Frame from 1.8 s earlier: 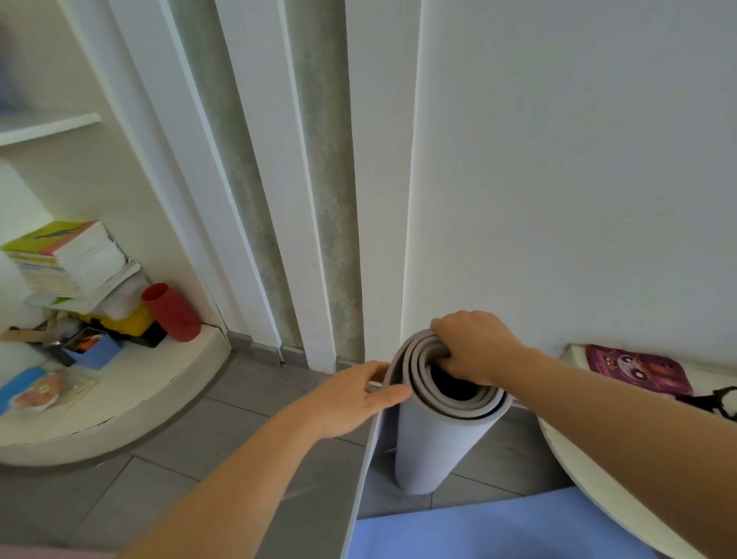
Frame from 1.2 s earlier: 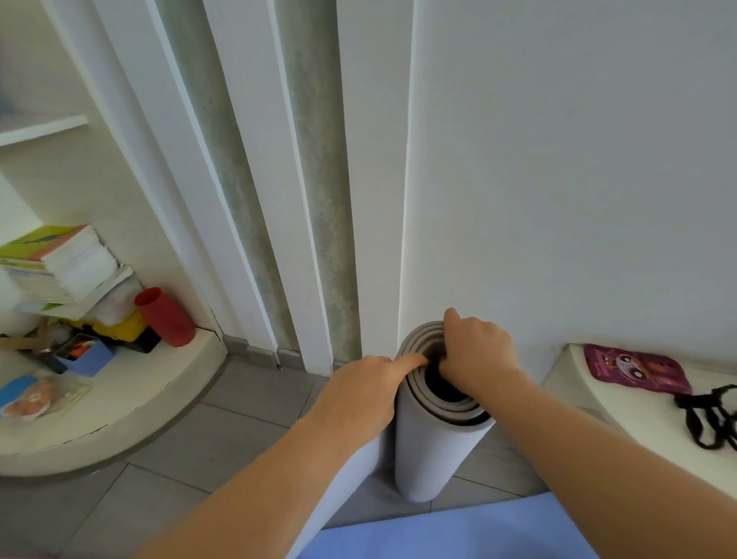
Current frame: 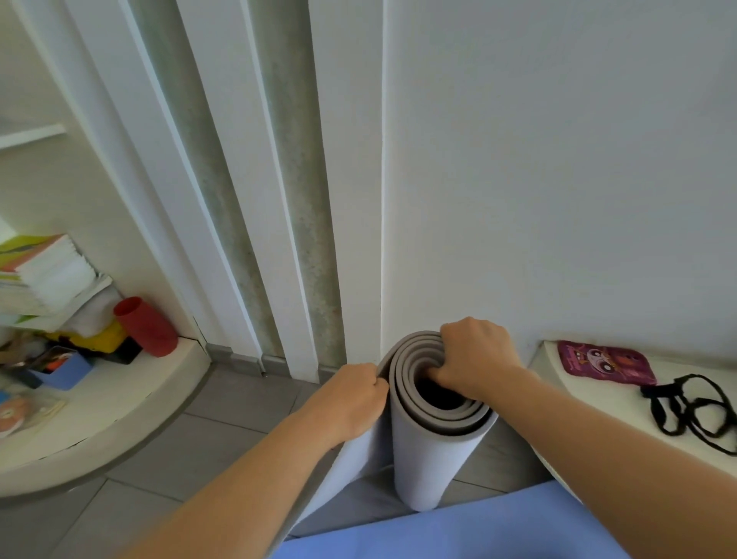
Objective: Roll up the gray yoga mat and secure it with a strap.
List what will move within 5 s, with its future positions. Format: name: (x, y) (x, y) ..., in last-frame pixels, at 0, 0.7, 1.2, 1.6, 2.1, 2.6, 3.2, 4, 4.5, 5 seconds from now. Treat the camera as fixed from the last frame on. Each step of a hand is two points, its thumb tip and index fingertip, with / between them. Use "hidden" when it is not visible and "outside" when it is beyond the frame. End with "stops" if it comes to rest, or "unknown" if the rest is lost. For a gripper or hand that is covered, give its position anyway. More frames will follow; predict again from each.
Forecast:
gray yoga mat: (434, 440) (445, 446) (453, 446) (433, 428) (342, 433) (342, 449) (329, 457) (323, 449) (346, 461) (351, 437)
left hand: (381, 374)/(378, 399) (447, 384)/(431, 397) (432, 384)/(423, 381) (363, 370)/(358, 388) (328, 339)/(327, 352) (322, 378)/(325, 350) (312, 391)/(313, 378) (300, 384)/(297, 381) (318, 395)/(318, 387) (335, 378)/(288, 407)
right hand: (426, 357)/(444, 347) (448, 353)/(452, 338) (427, 377)/(419, 348) (420, 344)/(427, 324) (364, 343)/(377, 331) (321, 372)/(330, 348) (317, 370)/(293, 323) (305, 374)/(307, 356) (317, 387)/(330, 358) (357, 347)/(367, 339)

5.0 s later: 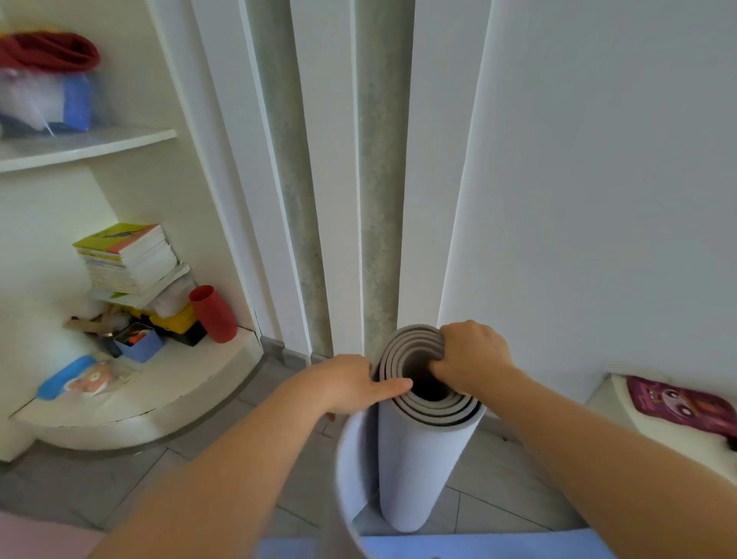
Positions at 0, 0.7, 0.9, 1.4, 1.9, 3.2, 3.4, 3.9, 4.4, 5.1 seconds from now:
gray yoga mat: (423, 440) (419, 455) (418, 453) (409, 437) (394, 420) (391, 423) (393, 425) (402, 435) (405, 434) (411, 409)
left hand: (413, 380)/(363, 402) (395, 384)/(377, 390) (403, 377)/(389, 390) (403, 365)/(402, 362) (380, 336)/(379, 343) (369, 345)/(362, 338) (375, 349)/(354, 335) (423, 411)/(413, 358) (424, 406)/(402, 368) (437, 376)/(410, 352)
right hand: (430, 354)/(440, 347) (391, 373)/(394, 344) (399, 363)/(407, 341) (425, 345)/(442, 335) (443, 350)/(453, 361) (429, 407)/(420, 333) (423, 393)/(395, 347) (437, 391)/(409, 355) (433, 411)/(442, 390) (458, 358)/(458, 344)

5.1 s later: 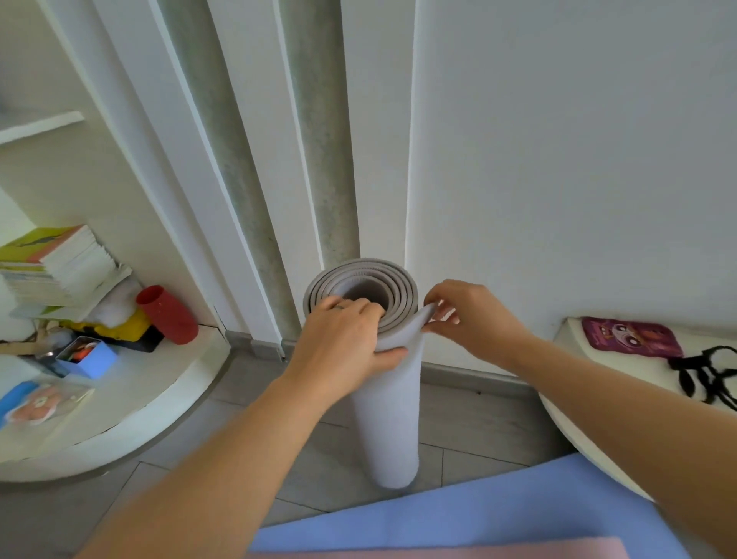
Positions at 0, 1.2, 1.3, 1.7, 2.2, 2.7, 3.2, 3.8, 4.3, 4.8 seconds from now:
gray yoga mat: (382, 380) (605, 340) (606, 341) (586, 346) (535, 367) (452, 370) (454, 377) (475, 368) (458, 364) (445, 373)
black elastic strap: (687, 372) (688, 362) (661, 369) (676, 282) (580, 310) (489, 330) (479, 330) (487, 320) (457, 315) (428, 299)
left hand: (404, 344)/(375, 324) (618, 291)/(614, 282) (618, 292)/(610, 285) (595, 301)/(574, 298) (537, 328)/(503, 307) (460, 346)/(437, 323) (464, 357)/(445, 331) (500, 330)/(461, 320) (426, 330)/(434, 336) (379, 313)/(382, 295)
right hand: (424, 323)/(423, 309) (669, 384)/(664, 378) (664, 370)/(653, 362) (690, 298)/(665, 278) (551, 312)/(569, 308) (493, 345)/(475, 316) (491, 372)/(474, 325) (484, 352)/(496, 328) (474, 355)/(467, 323) (474, 379)/(457, 343)

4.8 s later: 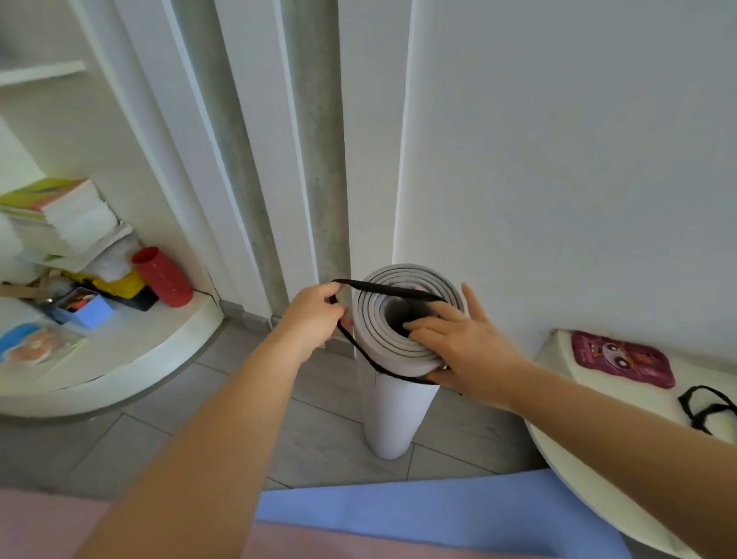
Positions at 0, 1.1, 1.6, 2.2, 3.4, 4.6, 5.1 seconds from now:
gray yoga mat: (400, 369) (410, 371) (400, 373) (397, 369) (391, 326) (401, 308) (386, 313)
black elastic strap: (386, 290) (429, 274) (397, 404) (396, 393) (391, 349) (385, 393) (367, 402)
left hand: (341, 299)/(350, 281) (409, 316)/(402, 306) (398, 345)/(401, 281) (356, 309)/(364, 336) (343, 357)/(351, 329) (352, 396)/(362, 367) (335, 372)/(344, 356)
right hand: (429, 380)/(416, 340) (437, 366)/(457, 300) (434, 391)/(421, 269) (423, 382)/(439, 264) (405, 381)/(412, 346) (403, 402)/(406, 386) (383, 403)/(396, 391)

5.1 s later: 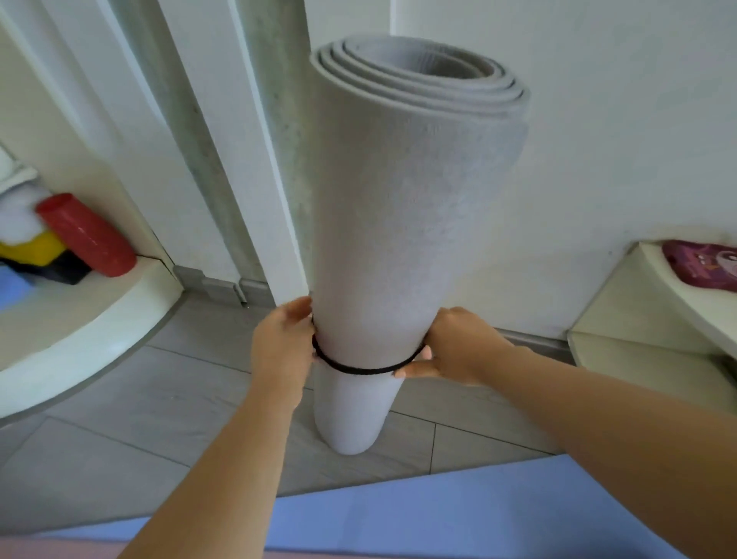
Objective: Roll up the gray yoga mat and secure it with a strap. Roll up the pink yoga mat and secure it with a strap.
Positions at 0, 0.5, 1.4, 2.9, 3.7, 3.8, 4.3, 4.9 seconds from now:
gray yoga mat: (386, 242) (384, 250) (424, 266) (598, 265) (583, 261) stops
black elastic strap: (368, 370) (368, 338) (582, 317) stops
pink yoga mat: (58, 550) (58, 550) (58, 550) (58, 550) (58, 550) (58, 550) outside outside
left hand: (313, 323)/(325, 297) (410, 102)/(379, 50) (553, 26)/(443, 13) outside outside/(509, 513) outside outside outside
right hand: (392, 365)/(411, 347) (380, 331)/(388, 325) (518, 128)/(534, 99) outside outside outside outside outside

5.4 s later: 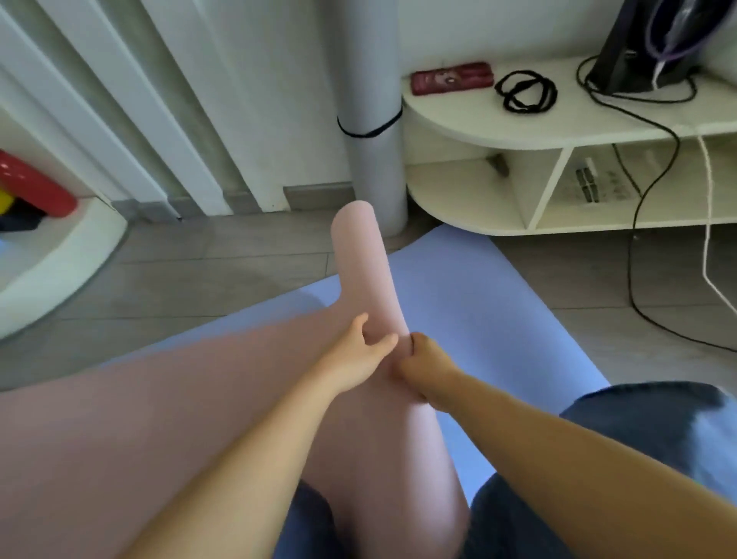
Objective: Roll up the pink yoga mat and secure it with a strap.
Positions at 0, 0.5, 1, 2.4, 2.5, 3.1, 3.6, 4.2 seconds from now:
pink yoga mat: (276, 421) outside outside hidden hidden hidden hidden hidden
left hand: (395, 334)/(365, 309) (82, 288)/(64, 223) outside unknown
right hand: (393, 364)/(394, 354) (109, 217)/(125, 218) outside unknown

